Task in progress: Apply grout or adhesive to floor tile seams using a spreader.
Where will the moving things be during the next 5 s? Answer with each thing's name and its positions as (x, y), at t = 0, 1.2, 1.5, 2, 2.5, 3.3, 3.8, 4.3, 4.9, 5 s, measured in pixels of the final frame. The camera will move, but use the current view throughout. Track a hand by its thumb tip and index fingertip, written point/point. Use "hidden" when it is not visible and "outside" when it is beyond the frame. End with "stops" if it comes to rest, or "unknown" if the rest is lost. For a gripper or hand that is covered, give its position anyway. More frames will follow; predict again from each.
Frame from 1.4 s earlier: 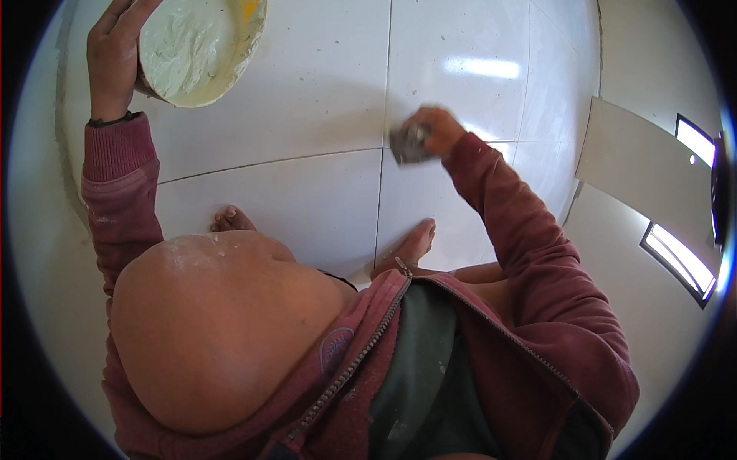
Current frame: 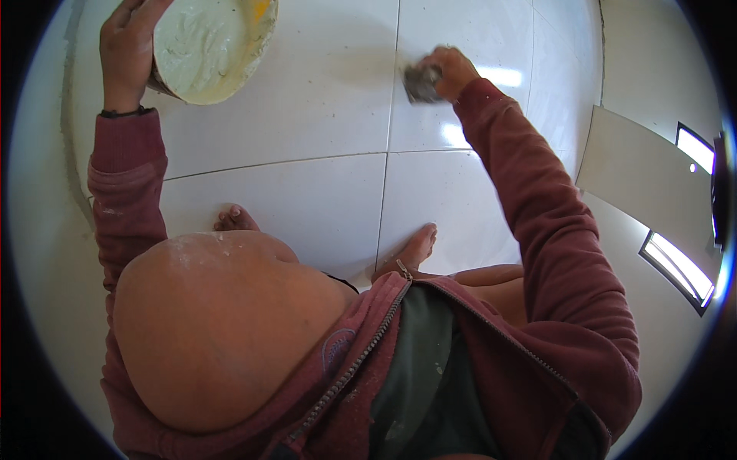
gray grout spreader: (424, 83) (281, 69) (255, 66) (378, 71) (425, 62) (413, 30) (421, 18) (426, 8) outside outside
left hand: outside (198, 1)/outside outside outside outside outside outside outside outside outside
right hand: (435, 74)/(415, 64) (290, 41)/(280, 40) (247, 42)/(248, 39) (413, 58)/(378, 50) (439, 56)/(416, 42) (433, 30)/(415, 18) (440, 12)/(423, 0) outside outside outside

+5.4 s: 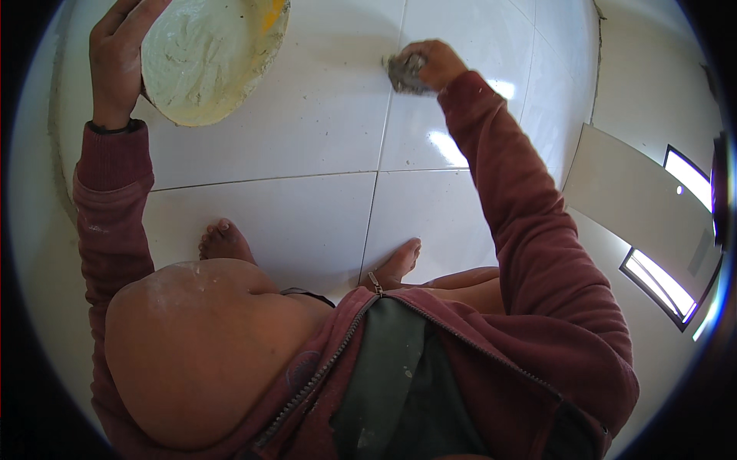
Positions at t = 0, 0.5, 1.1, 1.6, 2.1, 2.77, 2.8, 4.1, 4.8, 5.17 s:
yellow grout bucket: (212, 53) (217, 40) (221, 43) (225, 48) (222, 42) (213, 36) (215, 35) (219, 48) (211, 29) (222, 32)
gray grout spreader: (408, 74) outside outside outside (410, 72) (449, 19) (446, 14) (336, 118) (326, 87) (462, 25)
left hand: (155, 15)/outside outside (167, 2)/outside (164, 2)/outside (171, 5)/outside (169, 5)/outside (170, 5)/outside (201, 12)/outside (197, 10)/outside (176, 27)/outside
right hand: (422, 70)/(402, 60) (439, 5)/outside outside outside (427, 68)/(405, 61) (453, 15)/(443, 5) (453, 9)/outside (367, 106)/(332, 68) (331, 41)/(309, 55) (474, 31)/(455, 3)

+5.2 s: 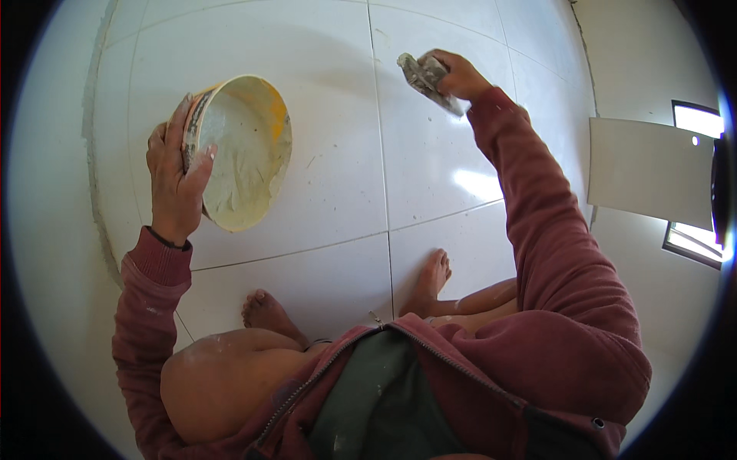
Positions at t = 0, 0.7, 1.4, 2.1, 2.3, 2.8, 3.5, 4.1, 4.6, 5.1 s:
gray grout spreader: (428, 83) (378, 47) (386, 35) (388, 25) (386, 27) (377, 26) (378, 14) (380, 4) (376, 13) (396, 30)
left hand: (204, 149)/(190, 99) (245, 190)/(202, 129) (245, 201)/(199, 140) (245, 198)/(201, 135) (245, 203)/(203, 138) (244, 203)/(204, 136) (241, 206)/(196, 143) (238, 202)/(192, 142) (243, 203)/(198, 138) (239, 199)/(197, 133)
right hand: (439, 85)/(417, 65) (395, 39)/(377, 32) (400, 32)/(384, 25) (394, 14)/(383, 16) (390, 18)/(374, 19) (387, 13)/(372, 11) (386, 2)/(374, 1) outside (385, 0)/outside (400, 17)/(379, 24)

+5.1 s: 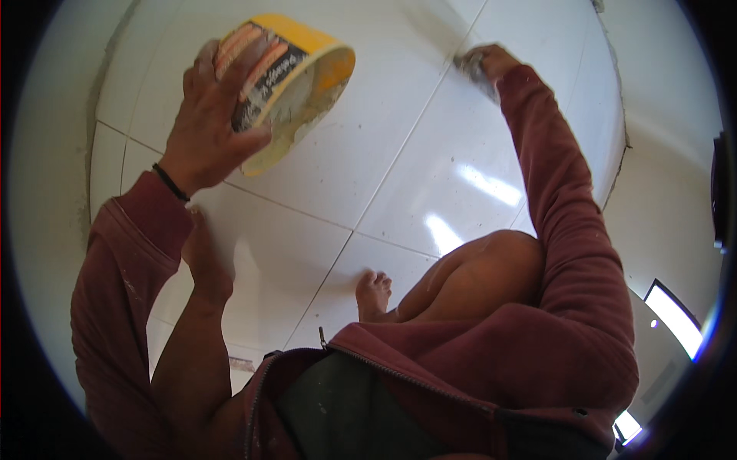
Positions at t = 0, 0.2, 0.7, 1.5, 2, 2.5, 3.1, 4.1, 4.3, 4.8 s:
yellow grout bucket: (284, 86) (287, 86) (281, 94) (268, 70) (204, 102) (184, 135) (154, 181) (162, 186) (165, 187) (169, 160)
gray grout spreader: (477, 71) (494, 44) (427, 121) (356, 163) (344, 122) (416, 174) (204, 205) (320, 221) (371, 250) (356, 244)
left hand: (258, 123)/(264, 40) (258, 125)/(268, 43) (245, 110)/(255, 32) (234, 69)/(231, 16) (184, 108)/(175, 50) (164, 99)/(153, 74) (142, 182)/(130, 133) (126, 155)/(130, 110) (133, 151)/(148, 103) (126, 117)/(146, 82)
right hand: (488, 64)/(467, 57) (496, 45)/(478, 28) (433, 124)/(422, 115) (376, 152)/(351, 138) (363, 127)/(341, 94) (432, 183)/(412, 150) (200, 203)/(202, 174) (338, 228)/(310, 196) (377, 249)/(368, 225) (367, 252)/(360, 232)

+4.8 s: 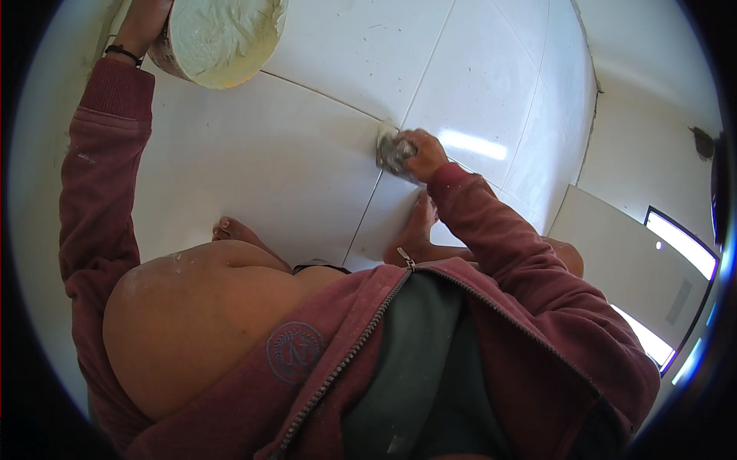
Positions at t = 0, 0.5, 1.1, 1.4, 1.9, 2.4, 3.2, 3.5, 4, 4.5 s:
gray grout spreader: (397, 154) (405, 164) (378, 139) (374, 134) (355, 125) (368, 132) (332, 133) (368, 146) (268, 182) (387, 145)
right hand: (410, 160)/(400, 140) (415, 159)/(406, 136) (390, 137)/(379, 118) (387, 141)/(375, 120) (371, 135)/(358, 114) (375, 135)/(373, 115) (349, 127)/(334, 107) (377, 142)/(369, 120) (285, 169)/(273, 163) (397, 148)/(386, 126)

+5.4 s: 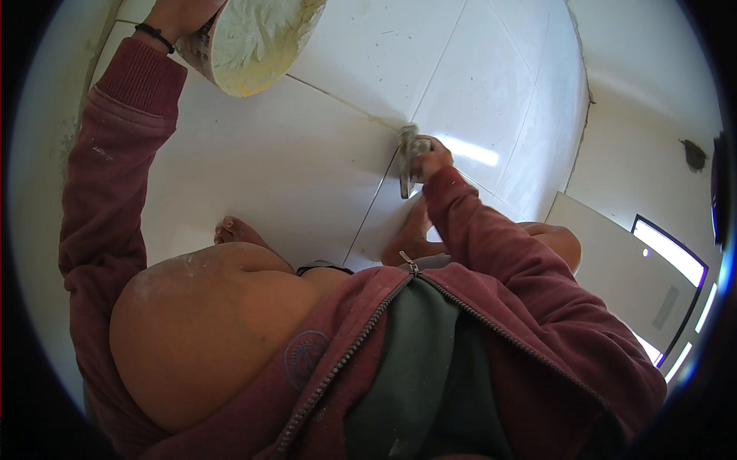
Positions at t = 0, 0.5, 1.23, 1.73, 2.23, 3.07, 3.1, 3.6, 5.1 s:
yellow grout bucket: (251, 37) (248, 34) (242, 38) (239, 54) (236, 41) (176, 84) (175, 87) (162, 90) (168, 98)
gray grout spreader: (410, 159) (303, 164) (326, 111) (346, 106) (344, 73) (374, 118) (366, 119) (312, 110) (346, 93)
left hand: outside outside outside outside outside (188, 4)/outside (185, 10)/outside (149, 9)/(163, 1) (138, 9)/(143, 7)
right hand: (408, 160)/(403, 138) (319, 149)/(306, 134) (348, 114)/(335, 95) (359, 92)/(339, 91) (373, 68)/(333, 45) (390, 104)/(368, 87) (378, 108)/(357, 90) (325, 102)/(314, 85) (355, 97)/(332, 87)

